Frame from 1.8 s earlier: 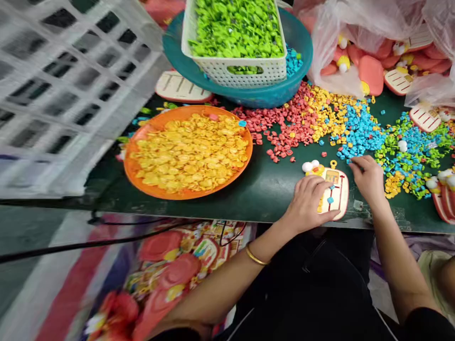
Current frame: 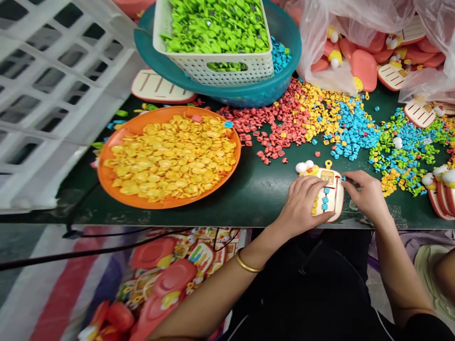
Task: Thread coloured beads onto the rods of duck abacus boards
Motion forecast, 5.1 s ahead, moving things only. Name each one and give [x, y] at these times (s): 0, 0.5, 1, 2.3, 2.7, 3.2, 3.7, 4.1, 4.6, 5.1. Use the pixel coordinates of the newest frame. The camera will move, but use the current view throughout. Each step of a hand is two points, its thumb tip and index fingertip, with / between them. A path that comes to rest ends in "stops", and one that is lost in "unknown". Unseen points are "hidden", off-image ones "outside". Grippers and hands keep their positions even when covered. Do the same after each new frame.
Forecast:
small green bead: hidden hidden hidden hidden hidden hidden hidden hidden [378, 172] [347, 178]
left hand: [334, 213]/[329, 186] [335, 215]/[325, 197] [334, 213]/[325, 197] [332, 217]/[329, 188] stops
right hand: [345, 181]/[340, 177] [339, 185]/[331, 184] [338, 191]/[326, 188] [367, 177]/[361, 174] [385, 171]/[379, 170] [383, 170]/[371, 164] [389, 173]/[375, 166] [382, 171]/[374, 169] [373, 173]/[368, 173] [346, 176]/[341, 177]

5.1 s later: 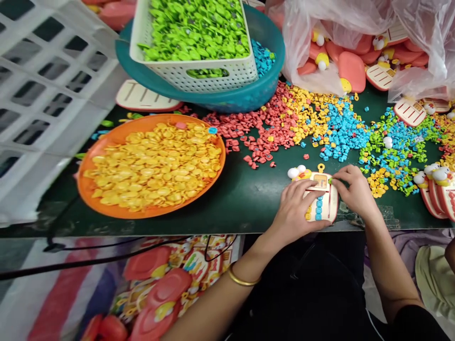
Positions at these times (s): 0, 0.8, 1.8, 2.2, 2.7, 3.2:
small green bead: [331, 181] [328, 195] [325, 210] stops
left hand: [330, 222]/[325, 192] [334, 223]/[329, 192] [337, 221]/[326, 192] [334, 216]/[329, 187] [333, 216]/[329, 187] [337, 218]/[324, 182]
right hand: [336, 178]/[331, 179] [349, 171]/[343, 170] [329, 178]/[322, 180] [381, 169]/[376, 168] [362, 157]/[358, 158] [328, 180]/[321, 181]

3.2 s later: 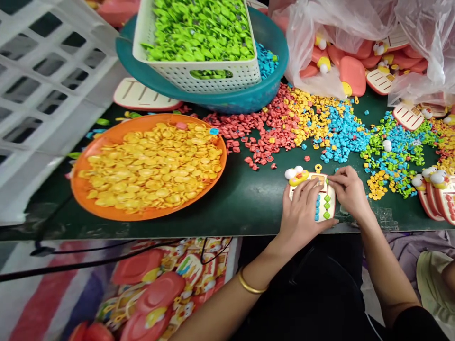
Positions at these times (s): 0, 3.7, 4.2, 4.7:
cream duck abacus board: [316, 197] outside hidden hidden
stack of beaded duck abacus boards: [437, 196] outside hidden hidden
left hand: [336, 220]/[324, 184] outside/[422, 205] unknown

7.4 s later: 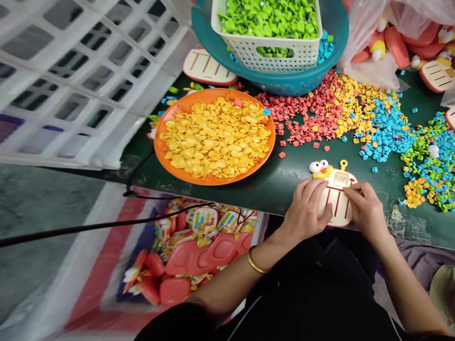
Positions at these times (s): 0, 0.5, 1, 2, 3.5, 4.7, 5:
left hand: [331, 205]/[330, 185] [332, 205]/[323, 206] [330, 203]/[330, 185] [335, 202]/[326, 202] [332, 195]/[324, 186] [331, 198]/[337, 184] [331, 197]/[327, 185]
right hand: [349, 193]/[339, 190] [338, 185]/[325, 184] [350, 171]/[347, 172] [342, 192]/[333, 195] [354, 174]/[346, 171] [347, 144]/[344, 146] [355, 175]/[347, 172]

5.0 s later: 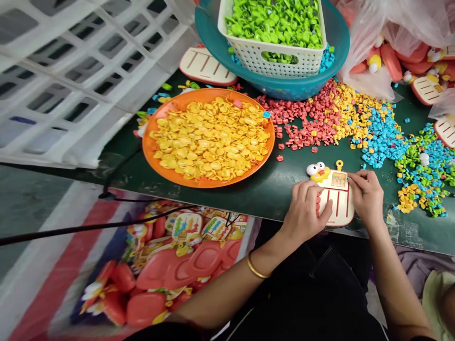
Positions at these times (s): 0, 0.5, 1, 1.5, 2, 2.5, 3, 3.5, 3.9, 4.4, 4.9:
small blue bead: hidden hidden [336, 190] [330, 213] [330, 213] [330, 213] [330, 213] [330, 213] [330, 213] [330, 213] hidden
left hand: [330, 202]/[326, 190] [332, 203]/[332, 187] [331, 204]/[342, 190] [336, 206]/[329, 200] [335, 207]/[330, 201] [338, 211]/[335, 188] [343, 219]/[333, 198] [343, 215]/[340, 193] [342, 217]/[332, 203] [342, 216]/[334, 201] [339, 211]/[339, 189]
right hand: [354, 180]/[346, 178] [349, 187]/[340, 184] [364, 169]/[362, 170] [353, 190]/[343, 184] [344, 161]/[338, 161] [355, 185]/[349, 181] [346, 200]/[336, 191] [375, 180]/[371, 179] [353, 187]/[346, 179] [357, 195]/[348, 188] [410, 169]/[405, 163]

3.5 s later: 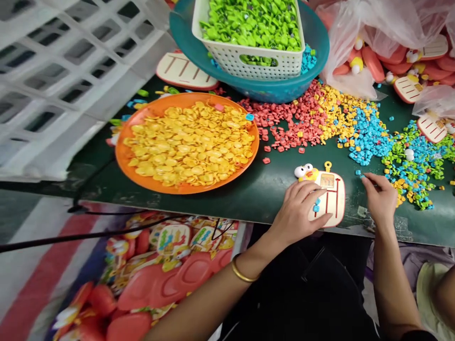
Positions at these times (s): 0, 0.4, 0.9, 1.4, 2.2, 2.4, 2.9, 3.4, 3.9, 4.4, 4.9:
left hand: [331, 216]/[328, 194] [331, 218]/[320, 204] [331, 217]/[322, 202] [328, 212]/[327, 190] [333, 216]/[327, 188] [333, 224]/[326, 184] [336, 223]/[325, 179] [336, 224]/[327, 181] [334, 223]/[326, 179] [336, 227]/[327, 182] [336, 230]/[325, 181]
right hand: [361, 179]/[359, 178] [341, 187]/[333, 180] [344, 195]/[335, 188] [396, 166]/[391, 161] [383, 164]/[378, 160] [343, 185]/[335, 184] [332, 200]/[328, 204] [322, 194]/[317, 194] [336, 196]/[332, 193] [323, 203]/[319, 203] [328, 211]/[324, 211]

